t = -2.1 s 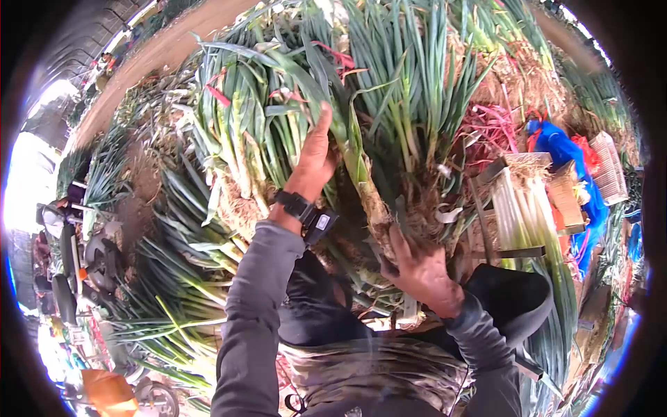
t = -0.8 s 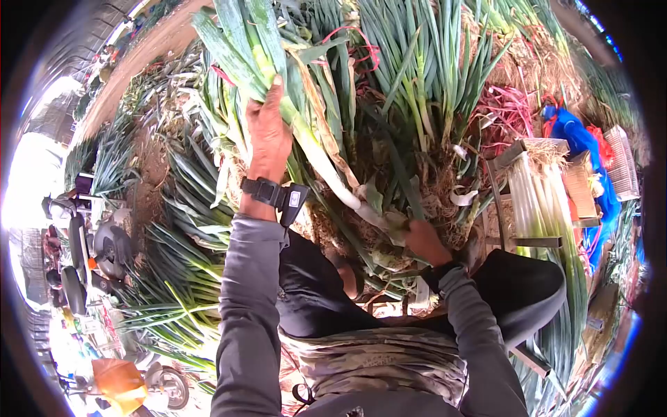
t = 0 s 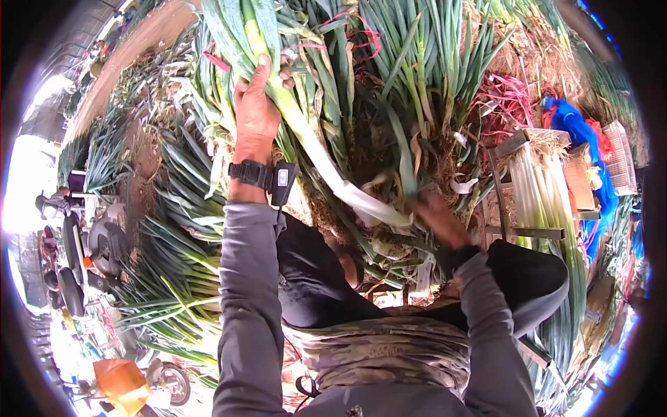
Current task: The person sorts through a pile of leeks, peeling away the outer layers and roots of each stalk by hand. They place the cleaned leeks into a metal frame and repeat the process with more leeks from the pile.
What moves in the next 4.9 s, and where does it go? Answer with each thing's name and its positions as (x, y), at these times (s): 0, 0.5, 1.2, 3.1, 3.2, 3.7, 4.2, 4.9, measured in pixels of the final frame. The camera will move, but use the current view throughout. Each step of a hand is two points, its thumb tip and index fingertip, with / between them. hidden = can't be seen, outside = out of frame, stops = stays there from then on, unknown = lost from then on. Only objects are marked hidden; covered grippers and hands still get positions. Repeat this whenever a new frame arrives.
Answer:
long leek with white stalk: (287, 107) (276, 103) (279, 125) (302, 67) (327, 65) (383, 89) (310, 70) (322, 68)
left hand: (264, 60)/(270, 55) (231, 71)/(241, 69) (239, 98)/(249, 98) (300, 53)/(288, 47) (327, 51)/(313, 43) (379, 62)/(377, 53) (310, 55)/(291, 51) (311, 47)/(310, 45)
right hand: (409, 200)/(404, 205) (370, 199)/(381, 165) (390, 240)/(394, 233) (414, 195)/(422, 194) (426, 151)/(428, 165) (390, 93)/(392, 84) (428, 187)/(433, 181) (368, 142)/(374, 136)

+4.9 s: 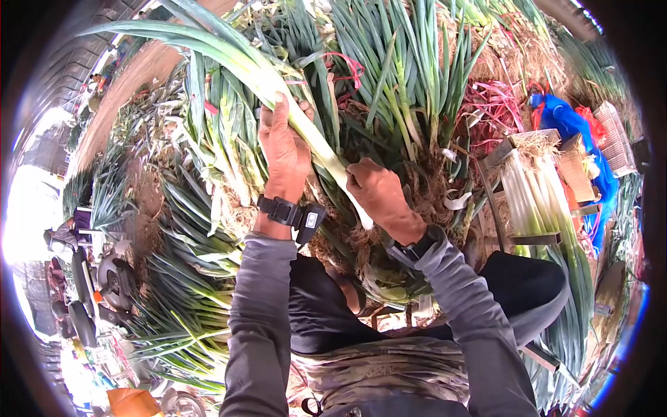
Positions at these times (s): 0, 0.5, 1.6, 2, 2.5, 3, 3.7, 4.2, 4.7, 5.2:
long leek with white stalk: (294, 115) (305, 114) (302, 132) (236, 131) (248, 132) (238, 140) (240, 142) (246, 145) (244, 121) (363, 112)
left hand: (279, 97)/(280, 93) (289, 95)/(300, 92) (269, 105)/(302, 82) (199, 112)/(214, 103) (217, 111)/(220, 106) (198, 129)/(209, 126) (195, 129)/(209, 125) (192, 124)/(216, 112) (230, 115)/(238, 112) (334, 120)/(347, 124)
right hand: (348, 179)/(353, 172) (359, 176)/(364, 174) (390, 214)/(397, 212) (397, 225)/(403, 216) (339, 201)/(343, 190) (447, 180)/(445, 173) (368, 204)/(369, 192) (381, 207)/(377, 211) (355, 231)/(360, 213) (353, 132)/(357, 104)

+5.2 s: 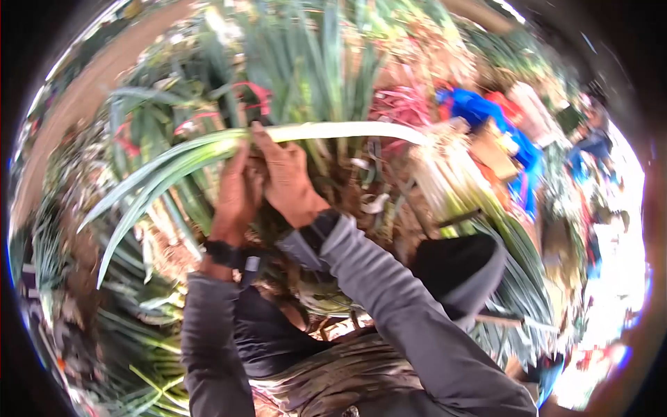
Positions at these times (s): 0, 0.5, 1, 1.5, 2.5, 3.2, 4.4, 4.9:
long leek with white stalk: (266, 134) (596, 97) (504, 225) (497, 207) hidden hidden hidden hidden
leek with broad green leaves: hidden hidden hidden hidden hidden (221, 188) (227, 179) (241, 178)
left hand: (241, 146)/(253, 148) (287, 158)/(289, 157) (307, 156)/(309, 157) (336, 154)/(334, 156) (222, 142)/(232, 139) (147, 181)/(157, 173) (236, 201)/(232, 207) (245, 205)/(246, 207)
right hand: (258, 154)/(259, 127) (589, 92)/(595, 91) (513, 240)/(518, 231) (497, 209)/(503, 203) (401, 195)/(390, 186) (234, 230)/(244, 222) (279, 231)/(293, 228) (259, 232)/(272, 232)

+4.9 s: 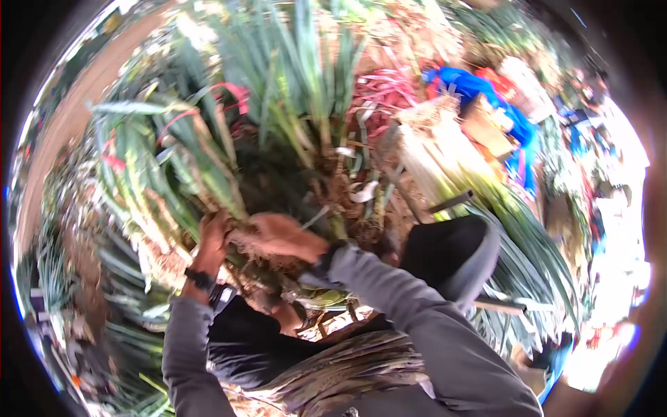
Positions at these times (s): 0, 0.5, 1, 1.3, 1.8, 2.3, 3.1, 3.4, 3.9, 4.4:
leek with broad green leaves: (214, 182) (209, 199) (211, 206) (228, 181) (146, 193) (144, 208) (149, 193) (158, 181) (189, 157) (200, 180)
left hand: (226, 208)/(227, 210) (198, 195)/(214, 201) (207, 184)/(220, 193) (216, 154)/(222, 152) (100, 173)/(100, 161) (102, 190)/(107, 174) (118, 172)/(133, 153) (134, 167)/(149, 153) (153, 160)/(165, 140) (177, 159)/(176, 150)
right hand: (235, 235)/(251, 232) (273, 245)/(268, 245) (312, 289)/(302, 262) (327, 294)/(326, 263) (307, 278)/(308, 265) (180, 200)/(190, 191) (333, 271)/(335, 265) (245, 208)/(249, 190) (198, 166)/(199, 143) (196, 181)/(205, 164)

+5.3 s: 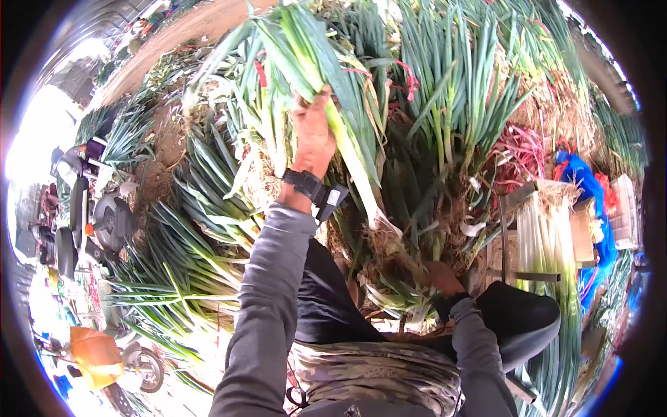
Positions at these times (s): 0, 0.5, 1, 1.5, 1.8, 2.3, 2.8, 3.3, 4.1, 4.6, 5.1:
leek with broad green leaves: (336, 123) (320, 119) (338, 118) (375, 135) (377, 134) (376, 127) (337, 123) (357, 125) (331, 120) (309, 126) (295, 139)
left hand: (330, 88)/(317, 80) (301, 83)/(296, 81) (301, 77)/(312, 73) (375, 97)/(367, 88) (374, 97)/(366, 86) (380, 102)/(362, 83) (322, 82)/(308, 79) (343, 92)/(331, 85) (310, 82)/(293, 74) (272, 100)/(280, 97) (256, 111)/(266, 116)
right hand: (421, 271)/(422, 259) (390, 219)/(390, 214) (425, 192)/(426, 187) (384, 152)/(392, 146) (388, 160)/(391, 153) (385, 165)/(390, 160) (416, 201)/(415, 207) (380, 163)/(383, 143) (409, 280)/(414, 272) (404, 205)/(402, 196) (465, 291)/(459, 292)

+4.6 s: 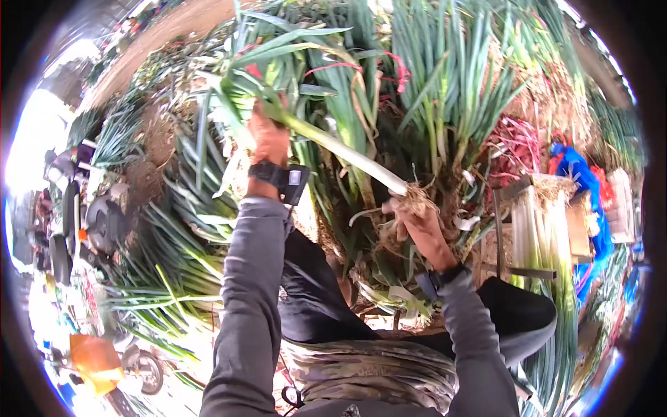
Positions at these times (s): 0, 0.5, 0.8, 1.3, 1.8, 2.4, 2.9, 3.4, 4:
leek with broad green leaves: (294, 123) (281, 136) (333, 126) (370, 135) (363, 131) (395, 146) (349, 133) (345, 108) (597, 123)
left hand: (256, 97)/(264, 93) (240, 109)/(251, 113) (314, 82)/(317, 88) (367, 106)/(385, 111) (362, 99)/(367, 112) (407, 120)/(418, 138) (344, 86)/(344, 101) (321, 97)/(331, 100) (442, 143)/(444, 158)
right hand: (394, 204)/(393, 194) (458, 292)/(452, 293) (443, 202)/(453, 185) (394, 91)/(392, 102) (470, 82)/(464, 101) (424, 103)/(415, 102) (471, 136)/(468, 128) (405, 145)/(403, 134) (585, 118)/(588, 119)

